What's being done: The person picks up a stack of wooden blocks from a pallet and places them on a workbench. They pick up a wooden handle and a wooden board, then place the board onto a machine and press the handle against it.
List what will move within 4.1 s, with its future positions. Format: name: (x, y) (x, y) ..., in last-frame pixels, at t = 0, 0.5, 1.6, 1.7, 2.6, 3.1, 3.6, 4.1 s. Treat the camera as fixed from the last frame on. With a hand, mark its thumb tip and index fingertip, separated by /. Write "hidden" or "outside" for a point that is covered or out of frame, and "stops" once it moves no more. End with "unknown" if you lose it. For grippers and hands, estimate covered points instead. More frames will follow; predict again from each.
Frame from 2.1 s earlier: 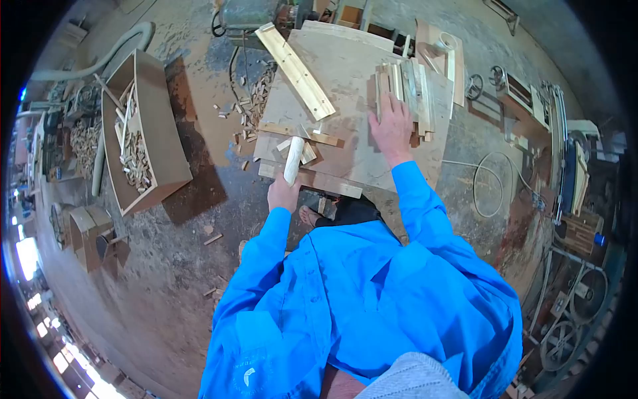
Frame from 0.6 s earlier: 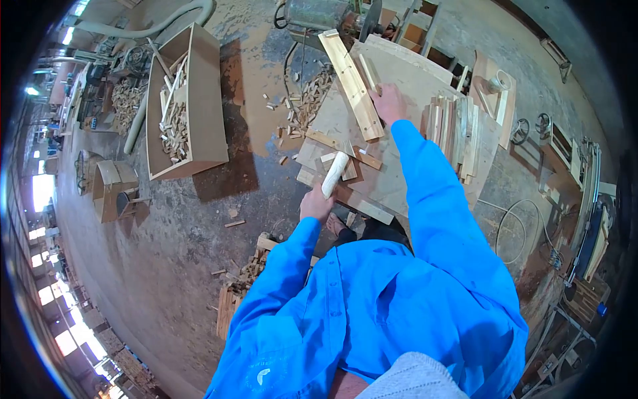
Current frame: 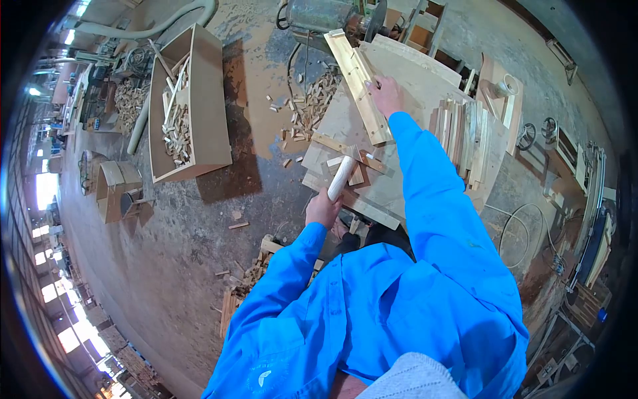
pale wooden handle of the sliding saw table: (341, 178) (346, 161) (343, 168) (344, 170) (347, 159) (350, 150) (345, 170) (343, 177)
short wooden strip: (365, 68) (373, 53) (374, 58) (370, 55) (374, 44) (385, 42) (374, 58) (361, 50)
left hand: (342, 198)/(329, 197) (351, 178)/(338, 177) (348, 183)/(335, 181) (347, 186)/(334, 184) (354, 173)/(341, 172) (358, 165)/(345, 163) (348, 184)/(336, 183) (344, 191)/(333, 190)
right hand: (366, 83)/(374, 79) (374, 67)/(381, 65) (383, 74)/(384, 71) (380, 70)/(380, 68) (378, 52)/(378, 51) (394, 44)/(395, 46) (381, 69)/(382, 68) (367, 56)/(367, 57)

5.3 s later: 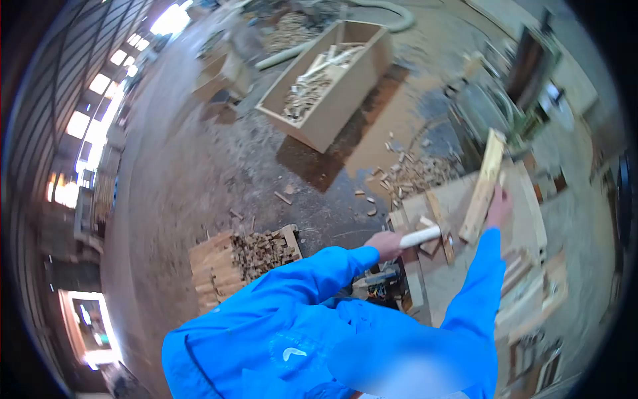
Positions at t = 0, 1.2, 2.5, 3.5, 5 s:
pale wooden handle of the sliding saw table: (419, 237) (377, 252) (364, 246) (384, 243) (412, 231)
short wooden strip: hidden hidden (471, 302) (470, 205) (499, 181)
left hand: (403, 251)/(401, 241) (272, 205)/(277, 203) (317, 232)/(318, 233) (371, 262)/(359, 252) (404, 250)/(393, 240)
right hand: (498, 185)/(499, 188) (328, 240)/(341, 237) (444, 315)/(450, 321) (459, 233)/(464, 237) (491, 198)/(496, 197)

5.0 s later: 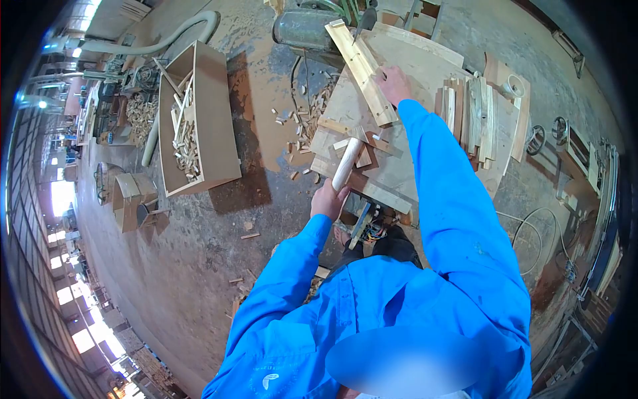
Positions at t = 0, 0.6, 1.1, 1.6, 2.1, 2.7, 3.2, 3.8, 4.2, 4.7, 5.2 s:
pale wooden handle of the sliding saw table: (347, 164) (340, 184) (338, 191) (341, 178) (342, 172) (337, 194) (337, 194) (345, 171) (344, 176) (336, 197) (338, 199)
short wooden strip: (368, 58) (364, 76) (353, 68) (358, 55) (374, 56) (352, 69) (350, 63) (365, 52) (372, 54) (352, 72) (346, 61)
left hand: (349, 187)/(334, 187) (342, 206)/(326, 207) (337, 214)/(324, 213) (343, 199)/(330, 199) (346, 193)/(332, 193) (336, 216)/(323, 216) (336, 215)/(324, 214) (346, 191)/(333, 192) (344, 197)/(331, 198) (334, 219)/(322, 218) (332, 218)/(322, 217)
right hand: (374, 76)/(379, 71) (377, 94)/(380, 92) (361, 82)/(362, 80) (366, 67)/(367, 66) (381, 61)/(384, 59) (361, 82)/(362, 81) (357, 73)/(358, 72) (368, 52)/(367, 52) (376, 59)/(380, 57) (358, 77)/(359, 78) (349, 65)/(352, 66)

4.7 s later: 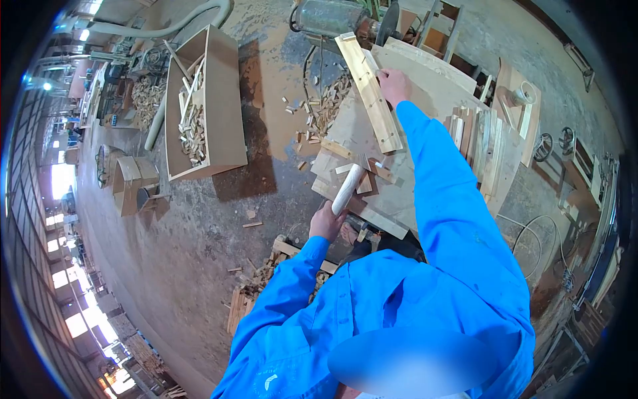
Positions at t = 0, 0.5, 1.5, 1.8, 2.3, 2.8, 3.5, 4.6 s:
pale wooden handle of the sliding saw table: (347, 190) (348, 190) (359, 171) (356, 173) (330, 206) (321, 225) (328, 219) (345, 192)
short wooden strip: (373, 66) (367, 54) (387, 49) (388, 63) (312, 213) (279, 272) (236, 230) hidden
left hand: (346, 211)/(334, 210) (344, 211)/(333, 209) (356, 195)/(345, 193) (354, 197)/(343, 192) (313, 214)/(317, 211) (272, 266)/(282, 266) (234, 229)/(241, 226) (344, 220)/(330, 217)
right hand: (379, 71)/(379, 72) (370, 58)/(373, 59) (378, 53)/(382, 53) (387, 61)/(393, 64) (317, 221)/(316, 213) (302, 245)/(306, 234) (303, 246)/(312, 234) (440, 187)/(448, 174)

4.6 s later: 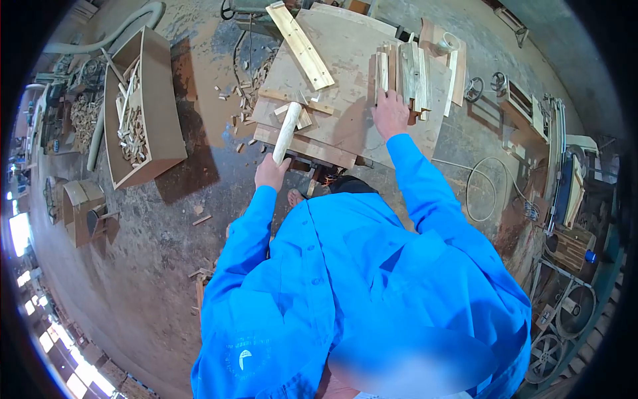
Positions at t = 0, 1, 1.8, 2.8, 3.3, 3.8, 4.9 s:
pale wooden handle of the sliding saw table: (286, 133) (287, 131) (288, 129) (296, 104) (293, 114) (292, 118) (294, 108)
short wooden strip: (383, 75) (328, 51) (301, 28) (317, 14) (312, 19) (302, 13) (321, 9)
left hand: (290, 160)/(275, 163) (290, 152)/(277, 154) (289, 151)/(279, 151) (299, 124)/(287, 125) (296, 131)/(285, 134) (294, 137)/(284, 138) (298, 127)/(286, 129)
right hand: (377, 106)/(382, 92) (337, 71)/(340, 64) (306, 38)/(310, 37) (322, 21)/(326, 22) (321, 30)/(323, 29) (307, 20)/(307, 19) (322, 13)/(327, 11)

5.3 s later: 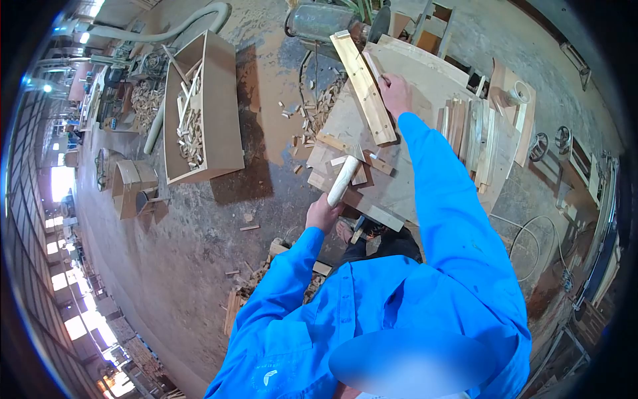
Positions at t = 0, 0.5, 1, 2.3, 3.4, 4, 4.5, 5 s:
pale wooden handle of the sliding saw table: (343, 181) (340, 186) (344, 178) (340, 183) (333, 192) (333, 192) (333, 192) (338, 176)
short wooden strip: (375, 69) (359, 56) (362, 49) hidden hidden hidden hidden hidden
short wooden strip: hidden hidden hidden hidden (423, 136) (372, 89) (356, 72) (362, 59)
left hand: (342, 204)/(332, 199) (338, 207)/(328, 205) (342, 199)/(332, 197) (339, 208)/(328, 204) (333, 214)/(322, 212) (331, 215)/(322, 212) (332, 214)/(322, 210) (338, 199)/(329, 195)
right hand: (380, 78)/(382, 78) (364, 64)/(365, 64) (367, 56)/(368, 56) (265, 160)/(264, 132) (398, 162)/(411, 149) (372, 105)/(380, 98) (356, 86)/(364, 80) (361, 72)/(368, 68)

